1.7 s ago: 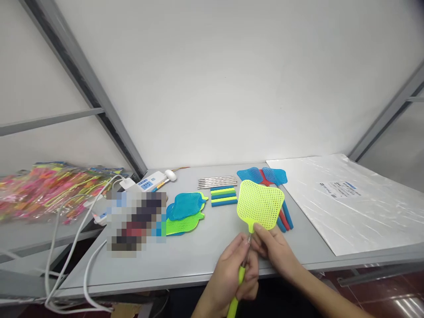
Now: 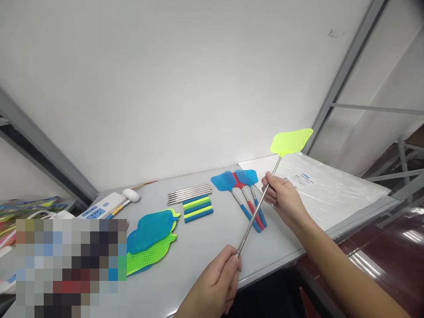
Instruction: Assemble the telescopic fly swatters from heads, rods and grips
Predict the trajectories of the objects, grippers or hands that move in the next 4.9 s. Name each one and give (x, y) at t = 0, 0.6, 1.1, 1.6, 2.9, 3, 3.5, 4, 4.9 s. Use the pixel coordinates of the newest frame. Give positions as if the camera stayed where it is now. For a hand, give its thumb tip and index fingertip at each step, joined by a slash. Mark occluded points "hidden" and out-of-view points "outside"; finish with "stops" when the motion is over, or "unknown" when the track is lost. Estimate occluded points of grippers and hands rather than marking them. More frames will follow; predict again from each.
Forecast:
lime green fly swatter: (262, 199) (263, 212) (254, 229) (275, 218) (265, 230) (264, 230) (285, 230) (266, 224) (245, 229)
left hand: (238, 254)/(240, 274) (185, 271)/(193, 261) (185, 252)/(192, 249) (157, 259)/(168, 252) (157, 277)/(153, 267) (145, 279)/(146, 273) (186, 276)/(188, 274) (130, 273)/(133, 282) (138, 268)/(142, 279)
right hand: (266, 173)/(265, 187) (311, 159)/(305, 171) (275, 208)/(265, 218) (310, 192)/(300, 200) (286, 208)/(277, 215) (282, 208)/(275, 216) (246, 246)/(243, 251) (302, 196)/(297, 204) (294, 201)/(285, 210)

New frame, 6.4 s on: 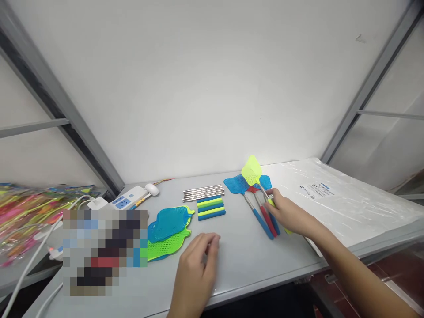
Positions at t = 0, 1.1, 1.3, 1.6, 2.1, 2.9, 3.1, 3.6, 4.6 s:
lime green fly swatter: (265, 193) (252, 197) (252, 197) (251, 196) (254, 203) stops
blue handle grip: (211, 216) (211, 216) (211, 216) (211, 216) (211, 216) (217, 233) (213, 231) (187, 245) (213, 245)
telescopic metal rod: hidden hidden hidden hidden hidden (202, 189) (204, 186) (242, 186) (269, 214)
left hand: (217, 242)/(221, 242) (212, 243)/(215, 244) (212, 243)/(214, 246) (212, 243)/(215, 245) (215, 236)/(214, 220) (208, 238)/(212, 236) (207, 240)/(209, 236) (191, 246)/(198, 240) (216, 243)/(221, 232)
right hand: (266, 201)/(266, 196) (259, 205)/(258, 208) (259, 206)/(258, 206) (255, 205)/(253, 200) (215, 186)/(213, 188) (208, 187)/(209, 189) (212, 182)/(213, 184) (253, 187)/(253, 191) (278, 229)/(259, 224)

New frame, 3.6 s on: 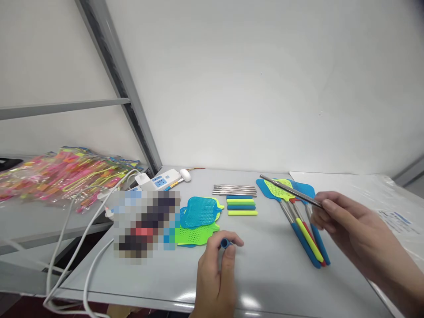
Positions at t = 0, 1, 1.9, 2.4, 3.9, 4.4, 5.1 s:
blue handle grip: (225, 244) (251, 252) (273, 263) (275, 268) (258, 296) (225, 277) (181, 253)
telescopic metal rod: (295, 193) (328, 237) (347, 269) (344, 271) (301, 287) (244, 247) (192, 224)
blue mesh swatter head: (202, 210) (202, 210) (202, 210) (202, 210) (202, 210) (202, 210) (197, 218)
left hand: (230, 246)/(237, 242) (257, 251)/(260, 240) (276, 268)/(282, 264) (278, 273)/(286, 270) (236, 245)/(250, 266) (236, 270)/(243, 272) (188, 241)/(197, 250)
right hand: (313, 198)/(308, 201) (344, 261)/(310, 244) (313, 262)/(309, 263) (305, 272)/(303, 270) (314, 277)/(298, 296) (242, 241)/(232, 236) (205, 238)/(202, 221)

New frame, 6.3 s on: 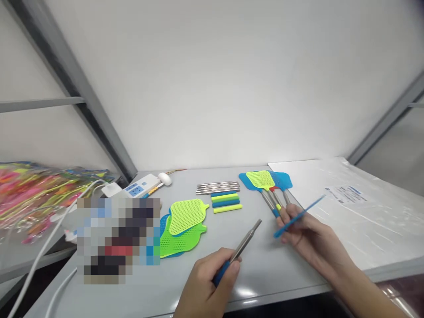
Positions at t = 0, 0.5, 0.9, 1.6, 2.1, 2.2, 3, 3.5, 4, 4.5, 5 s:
blue handle grip: (221, 273) (227, 271) (226, 273) (230, 275) (229, 273) (230, 272) (249, 283) hidden hidden hidden hidden
telescopic metal rod: (242, 246) (248, 245) (248, 248) (254, 251) (253, 248) (254, 246) (268, 260) (279, 255) (303, 255) (307, 251) (308, 242)
blue mesh swatter head: (301, 215) (293, 204) (299, 204) (309, 210) (311, 207) (312, 206) (312, 215) (295, 215) (341, 197) (382, 190) outside
left hand: (241, 260)/(243, 268) (247, 263)/(248, 257) (247, 264)/(248, 258) (248, 272)/(252, 259) (249, 266)/(251, 251) (251, 263)/(254, 251) (273, 274)/(273, 275) (290, 256)/(292, 264) (296, 275)/(294, 302) (285, 271)/(283, 290) (292, 253)/(283, 264)
right hand: (291, 221)/(294, 218) (292, 216)/(285, 227) (297, 220)/(289, 233) (299, 214)/(305, 242) (292, 215)/(308, 243) (295, 214)/(310, 244) (279, 236)/(292, 266) (278, 240)/(287, 255) (315, 216)/(335, 239) (319, 217)/(319, 244) (318, 221)/(322, 253)

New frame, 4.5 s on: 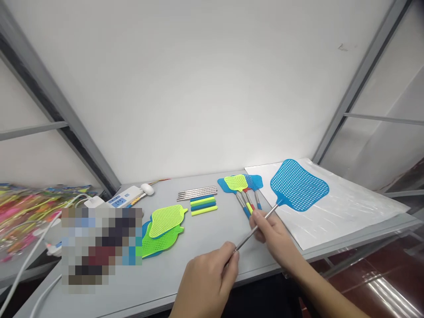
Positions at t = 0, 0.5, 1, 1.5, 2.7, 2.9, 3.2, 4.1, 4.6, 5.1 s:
blue handle grip: hidden hidden (151, 275) (145, 294) (126, 288) (135, 294) (131, 283) (174, 262) (176, 263) (194, 266)
telescopic metal rod: (250, 235) (251, 228) (243, 226) (241, 235) (256, 218) (263, 222) (267, 225) (274, 209) (279, 207) (278, 214)
blue mesh swatter head: (299, 185) (321, 189) (333, 179) (326, 180) (349, 162) (353, 161) (358, 167) (356, 162) (358, 152) (347, 164)
left hand: (234, 253)/(234, 268) (239, 238)/(235, 248) (210, 247)/(204, 258) (212, 254)/(210, 260) (198, 252)/(192, 262) (206, 256)/(203, 263) (204, 257)/(195, 268) (181, 261)/(180, 257) (183, 258)/(182, 257) (197, 267)/(200, 264)
right hand: (255, 208)/(261, 229) (255, 211)/(261, 235) (274, 199)/(283, 223) (234, 225)/(238, 242) (277, 196)/(280, 218) (249, 215)/(252, 235) (245, 222)/(256, 246) (290, 192)/(292, 208) (268, 204)/(270, 222) (245, 225)/(256, 248)

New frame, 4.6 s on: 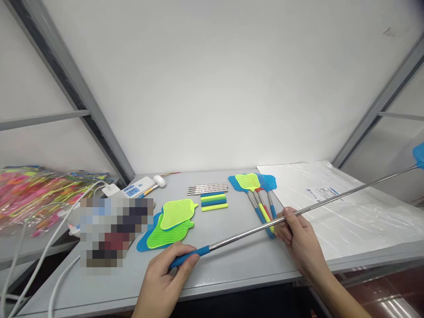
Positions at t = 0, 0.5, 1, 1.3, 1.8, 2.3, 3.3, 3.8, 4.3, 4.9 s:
blue handle grip: (187, 258) (205, 264) (181, 255) (177, 255) (150, 254) (173, 257) hidden hidden (193, 261) (208, 248)
telescopic metal rod: (301, 212) (299, 219) (264, 216) (272, 219) (254, 229) (240, 236) hidden hidden (222, 243) (236, 231)
blue mesh swatter head: (419, 155) (400, 170) (345, 176) (372, 180) (374, 203) (326, 210) hidden hidden (274, 208) (280, 204)
left hand: (194, 255)/(193, 253) (208, 266)/(211, 263) (185, 257)/(186, 251) (182, 258)/(182, 252) (154, 244)/(149, 248) (179, 243)/(176, 255) unknown
right hand: (287, 208)/(287, 226) (261, 227)/(271, 253) (314, 195)/(317, 213) (322, 191)/(316, 205) (346, 199)/(349, 209) (292, 212)/(279, 215) (285, 234)/(275, 222) (289, 233)/(281, 222) (283, 215)/(287, 232) (288, 207)/(291, 213)

